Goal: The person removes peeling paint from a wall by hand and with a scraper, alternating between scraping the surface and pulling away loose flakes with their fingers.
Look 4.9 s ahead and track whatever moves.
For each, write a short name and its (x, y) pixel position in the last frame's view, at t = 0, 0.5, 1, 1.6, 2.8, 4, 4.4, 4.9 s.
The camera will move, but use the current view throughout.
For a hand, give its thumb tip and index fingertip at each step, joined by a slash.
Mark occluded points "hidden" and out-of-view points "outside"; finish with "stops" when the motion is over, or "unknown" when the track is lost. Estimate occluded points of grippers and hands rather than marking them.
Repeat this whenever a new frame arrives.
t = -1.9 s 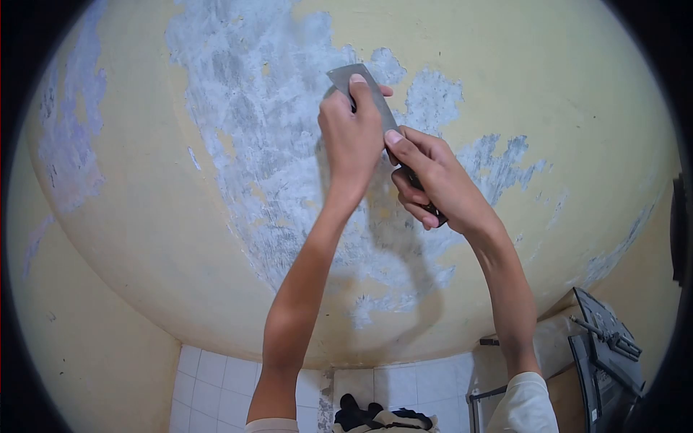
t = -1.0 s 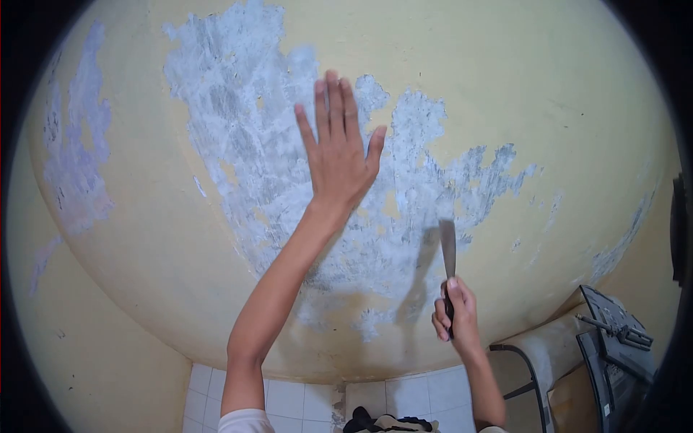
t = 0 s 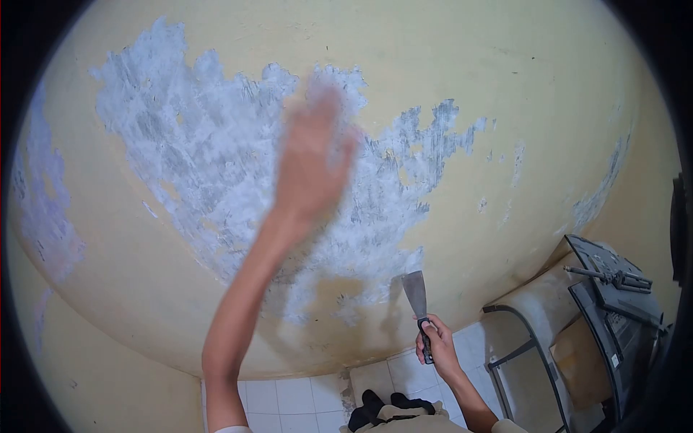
metal paint scraper with black handle: (421, 314) (363, 296) (326, 323) (338, 322) (330, 320) (323, 322) (320, 324) (366, 300)
left hand: (356, 138)/(333, 96) (357, 294)/(370, 304) (323, 310)/(334, 326) (342, 314)/(345, 328) (332, 311)/(337, 327) (327, 312)/(331, 326) (320, 313)/(330, 326) (308, 217)/(294, 174)
right hand: (424, 322)/(414, 319) (380, 319)/(378, 319) (366, 79)/(378, 74) (363, 83)/(364, 78) (364, 79)/(368, 77) (364, 83)/(368, 81) (397, 116)/(413, 144) (366, 307)/(355, 303)

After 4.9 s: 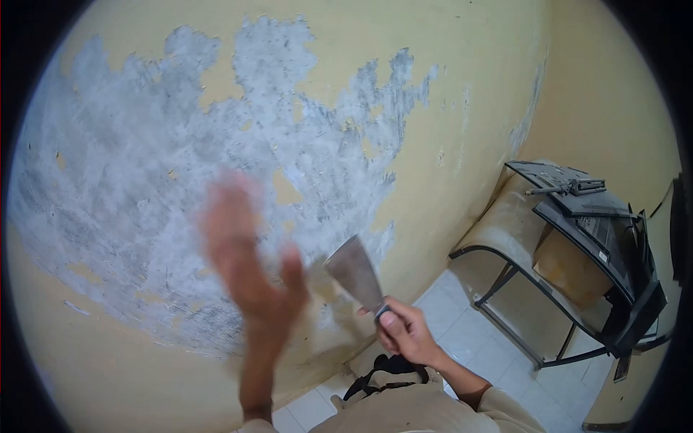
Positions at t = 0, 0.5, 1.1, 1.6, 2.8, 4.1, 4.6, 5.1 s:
metal paint scraper with black handle: (376, 305) (483, 243) (432, 258) (372, 310) (352, 375) (386, 369) (375, 374) (385, 371)
left hand: (289, 241)/(242, 185) (184, 97)/(112, 94) (238, 30)/outside unknown
right hand: (385, 315)/(361, 313) (490, 254)/(473, 265) (436, 272)/(431, 277) (370, 330)/(373, 328) (351, 389)/(353, 384) (384, 383)/(385, 381) (372, 389)/(374, 385) (383, 386)/(384, 381)

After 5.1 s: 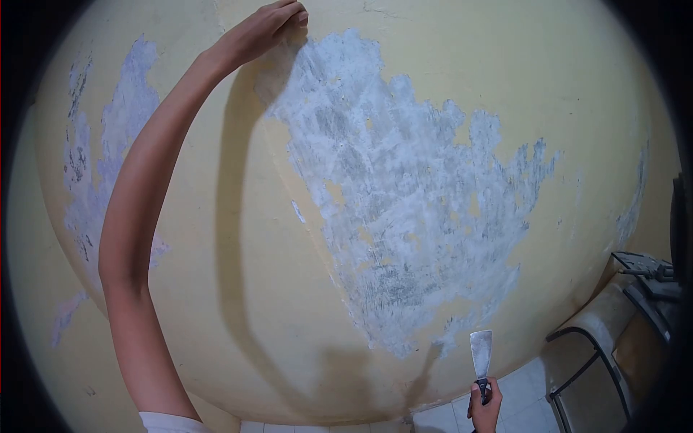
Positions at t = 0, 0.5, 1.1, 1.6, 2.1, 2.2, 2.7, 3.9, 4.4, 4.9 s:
metal paint scraper with black handle: (482, 372) (477, 375) (494, 354) (477, 357) (487, 356) (491, 357) (502, 361) (497, 350) stops
left hand: (299, 20)/(295, 20) (348, 69)/(343, 45) (253, 29)/(246, 30) (318, 45)/(311, 42) (316, 42)/(303, 40) (317, 43)/(302, 40) (357, 17)/(341, 10) (340, 34)/(337, 22) (343, 27)/(345, 21) (344, 29)/(335, 25)
right hand: (475, 385)/(476, 383) (470, 386)/(471, 385) (490, 368)/(491, 365) (474, 369)/(475, 369) (485, 367)/(485, 367) (487, 370)/(489, 371) (499, 373)/(499, 371) (493, 363)/(495, 362) stops

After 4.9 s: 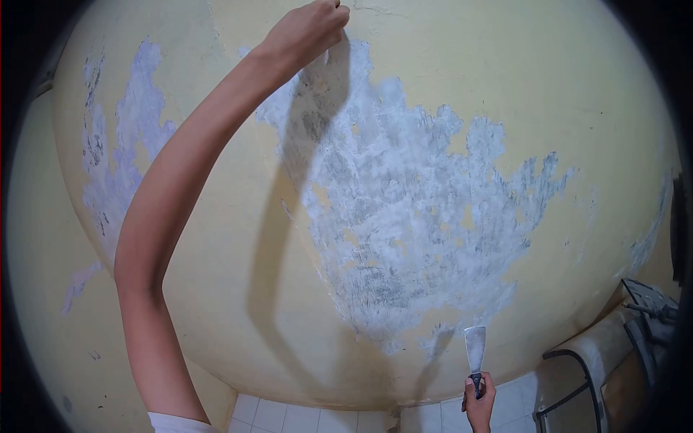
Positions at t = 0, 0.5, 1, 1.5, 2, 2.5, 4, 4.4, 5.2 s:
metal paint scraper with black handle: (475, 368) (481, 372) (468, 368) (472, 370) (470, 368) (474, 370) (487, 371) (492, 381) (480, 382)
left hand: (334, 29)/(325, 25) (329, 29)/(323, 23) (340, 22)/(338, 18) (334, 20)/(333, 15) (329, 11)/(323, 10) (326, 18)/(313, 17) (335, 25)/(322, 24) (336, 35)/(321, 28) (326, 35)/(332, 26)
right hand: (467, 380)/(470, 380) (472, 383)/(475, 383) (461, 380)/(463, 380) (463, 383)/(466, 382) (462, 381)/(466, 381) (465, 382)/(468, 382) (481, 383)/(483, 384) (484, 392)/(486, 392) (471, 394)/(475, 393)

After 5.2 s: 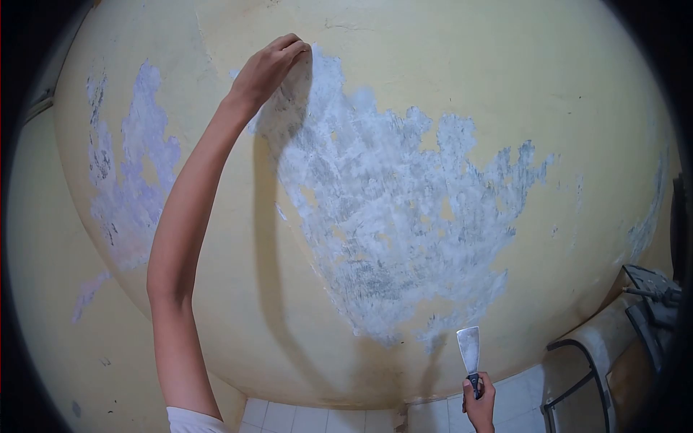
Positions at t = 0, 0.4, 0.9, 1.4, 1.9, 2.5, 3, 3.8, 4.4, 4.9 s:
metal paint scraper with black handle: (472, 369) (465, 374) (475, 383) (488, 397) (494, 386) (496, 385) (492, 382) (486, 376) (480, 368) (477, 363)
left hand: (302, 55)/(307, 46) (290, 55)/(301, 43) (286, 70)/(281, 63) (302, 39)/(293, 36) (312, 44)/(303, 44) (308, 45)/(299, 42) (311, 45)/(305, 43) (300, 44)/(291, 40) (303, 41)/(295, 41) (308, 46)/(302, 43)
right hand: (464, 382)/(468, 381) (457, 386)/(461, 385) (467, 396)/(470, 395) (479, 409)/(481, 409) (486, 398)/(489, 398) (487, 397)/(490, 396) (484, 395)/(486, 394) (479, 388)/(481, 388) (474, 380)/(476, 380) (471, 376)/(473, 376)

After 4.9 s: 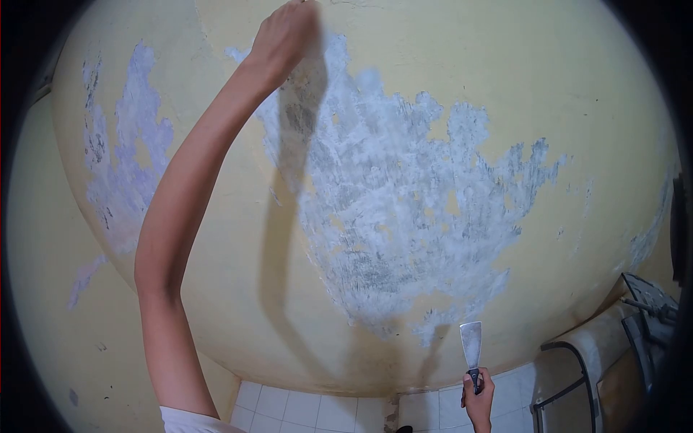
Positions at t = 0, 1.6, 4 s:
metal paint scraper with black handle: (472, 364) hidden (390, 100)
left hand: (311, 23)/(304, 19) (312, 21)/(306, 13) (358, 414)/(361, 410)

